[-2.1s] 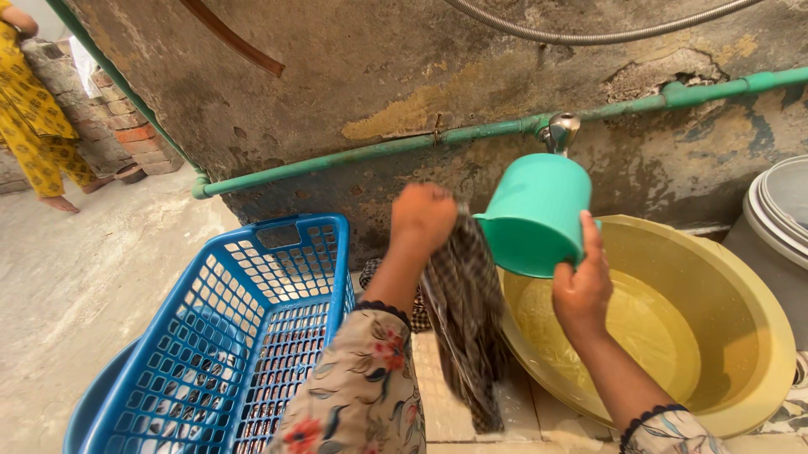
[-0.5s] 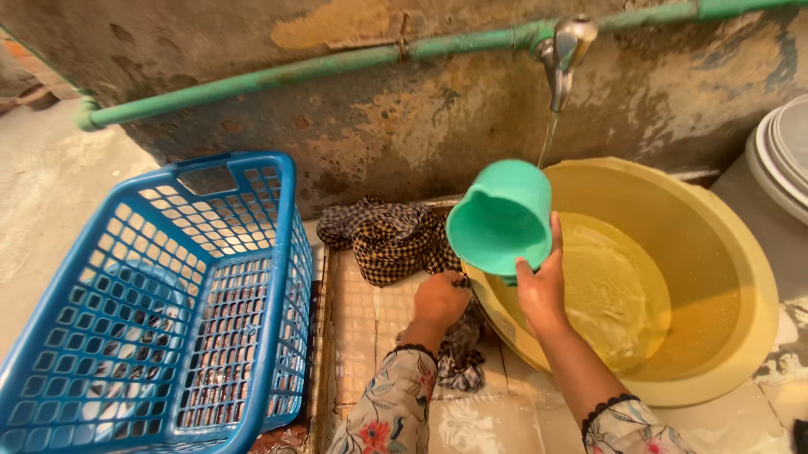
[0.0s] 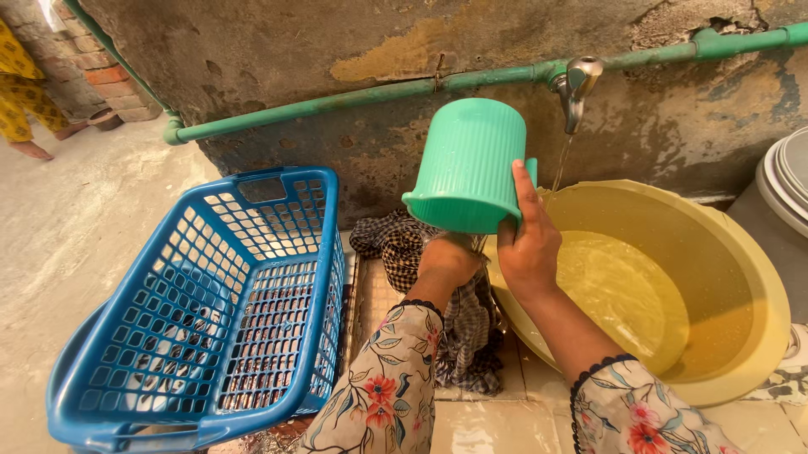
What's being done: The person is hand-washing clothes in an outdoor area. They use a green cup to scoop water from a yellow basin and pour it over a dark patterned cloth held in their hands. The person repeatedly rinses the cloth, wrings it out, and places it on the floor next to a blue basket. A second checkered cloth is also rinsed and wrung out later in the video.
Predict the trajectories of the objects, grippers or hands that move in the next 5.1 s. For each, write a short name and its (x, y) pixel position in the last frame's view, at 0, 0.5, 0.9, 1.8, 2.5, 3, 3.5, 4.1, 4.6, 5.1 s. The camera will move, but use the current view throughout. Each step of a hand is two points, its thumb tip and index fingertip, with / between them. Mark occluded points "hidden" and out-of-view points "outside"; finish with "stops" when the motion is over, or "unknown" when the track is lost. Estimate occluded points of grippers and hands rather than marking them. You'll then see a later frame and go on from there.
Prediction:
green plastic mug: (470, 166) (602, 280) (603, 273) stops
dark checkered cloth: (465, 330) (455, 320) (474, 275) (438, 308) (437, 289) (420, 281) (461, 293) (466, 298) (450, 298) (434, 307)
left hand: (484, 261)/(469, 249) (460, 233)/(445, 224) (467, 235)/(463, 198) (376, 290)/(402, 272) (400, 276)/(432, 269) (429, 247)/(452, 260) (475, 263)/(489, 280) (467, 271)/(483, 279) (409, 271)/(418, 275) (400, 252)/(379, 243)
right hand: (507, 213)/(522, 161) (532, 310)/(551, 277) (470, 305)/(490, 297) (487, 323)/(481, 309) (462, 270)/(452, 246) (412, 342)/(396, 325) (444, 360)/(418, 339) (445, 359)/(428, 351) (476, 278)/(477, 272) (457, 300)/(470, 282)

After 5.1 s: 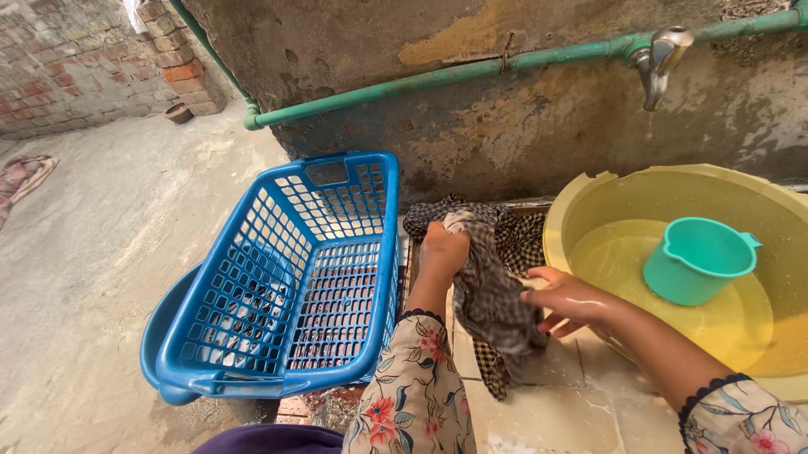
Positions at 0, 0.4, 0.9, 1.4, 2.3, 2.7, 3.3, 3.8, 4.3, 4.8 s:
green plastic mug: (698, 261) (698, 261) (698, 261) (698, 261) (676, 278) (647, 284) (657, 302) (583, 257) (525, 207) (530, 186)
dark checkered cloth: (492, 296) (522, 297) (535, 298) (521, 273) (483, 319) (483, 319) (483, 319) (471, 316) (505, 335) (502, 325)
left hand: (462, 240)/(439, 231) (534, 242)/(523, 222) (521, 234)/(513, 213) (521, 215)/(512, 179) (556, 293)/(506, 290) (557, 291)/(508, 290) (561, 289)/(512, 286) (541, 301)/(516, 298) (530, 301)/(500, 280) (518, 305)/(505, 293)
right hand: (520, 289)/(531, 273) (519, 281)/(547, 210) (552, 250)/(543, 225) (549, 235)/(551, 196) (698, 293)/(756, 311) (642, 305)/(639, 305) (639, 320)/(689, 318) (586, 285)/(584, 277) (546, 252)/(565, 214) (566, 227)/(577, 193)

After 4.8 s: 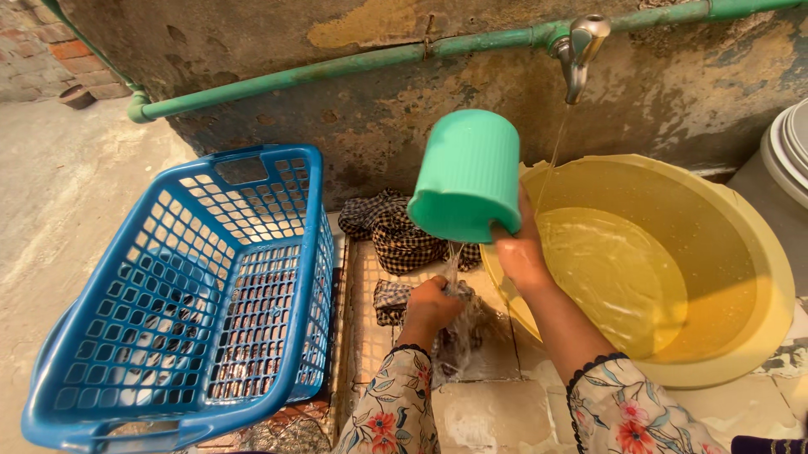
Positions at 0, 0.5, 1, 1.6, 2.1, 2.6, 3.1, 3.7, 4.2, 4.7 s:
green plastic mug: (467, 175) (627, 235) (617, 260) (564, 279) (503, 198) (465, 179) (652, 275) (532, 246) (478, 190) (559, 210)
dark checkered cloth: (444, 322) (455, 183) (455, 303) (463, 312) (466, 312) (478, 320) (449, 306) (455, 303) (474, 325) (464, 315)
left hand: (459, 300)/(447, 287) (386, 95)/(387, 91) (460, 273)/(450, 276) (467, 323)/(439, 314) (482, 275)/(456, 263) (467, 289)/(449, 277) (472, 298)/(452, 282) (475, 297)/(451, 283) (469, 294)/(452, 274) (462, 312)/(450, 290)
right hand: (501, 217)/(512, 182) (612, 262)/(613, 254) (609, 276)/(646, 280) (564, 291)/(581, 275) (514, 239)/(550, 194) (497, 239)/(516, 182) (626, 299)/(666, 269) (535, 274)/(547, 256) (500, 247)/(526, 199) (560, 217)/(569, 215)

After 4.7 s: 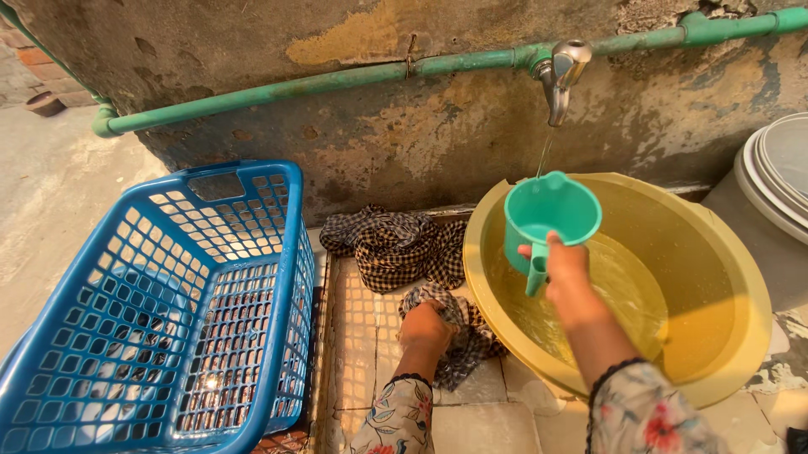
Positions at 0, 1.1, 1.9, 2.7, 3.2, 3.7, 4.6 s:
green plastic mug: (550, 221) (638, 280) (510, 245) (566, 207) (619, 269) (561, 300) (475, 216)
dark checkered cloth: (454, 330) (429, 317) (450, 323) (445, 284) (456, 228) (453, 343) (459, 336)
left hand: (452, 328)/(439, 304) (499, 303)/(468, 310) (464, 325)/(443, 301) (442, 197)/(433, 189) (426, 152)/(403, 142) (437, 336)/(431, 333) (451, 296)/(439, 279)
right hand: (553, 228)/(562, 226) (606, 300)/(637, 266) (522, 278)/(550, 236) (560, 256)/(601, 208) (604, 303)/(624, 264) (558, 317)/(570, 282) (479, 283)/(495, 239)

